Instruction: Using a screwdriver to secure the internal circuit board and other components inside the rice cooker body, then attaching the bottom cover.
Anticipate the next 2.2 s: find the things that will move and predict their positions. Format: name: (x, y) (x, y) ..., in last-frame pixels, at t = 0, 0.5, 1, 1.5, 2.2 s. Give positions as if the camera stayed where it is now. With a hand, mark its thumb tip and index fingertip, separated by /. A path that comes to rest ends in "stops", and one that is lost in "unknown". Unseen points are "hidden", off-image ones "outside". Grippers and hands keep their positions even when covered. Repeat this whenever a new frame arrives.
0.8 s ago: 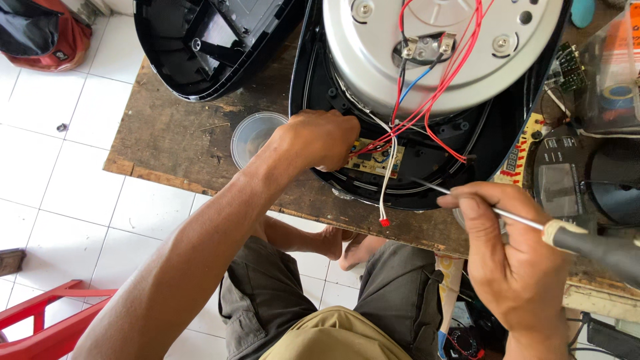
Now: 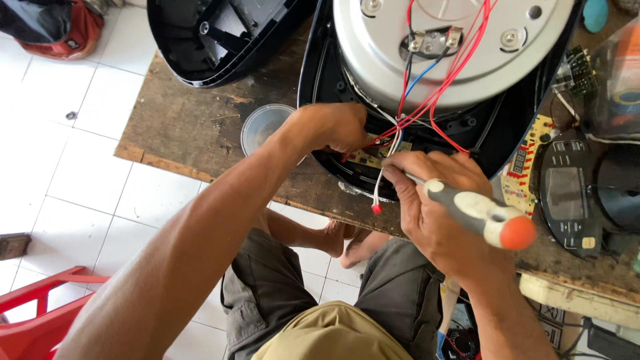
grey and cream screwdriver with orange cap: (447, 197) (471, 193) (486, 194) (488, 188) (491, 186)
left hand: (353, 140)/(345, 153) (361, 139)/(361, 154) (362, 139)/(369, 149) (363, 140)/(367, 151) (361, 144)/(355, 153)
right hand: (388, 167)/(388, 166) (405, 171)/(404, 168) (416, 168)/(409, 167) (418, 166)/(410, 166) (418, 165)/(410, 161)

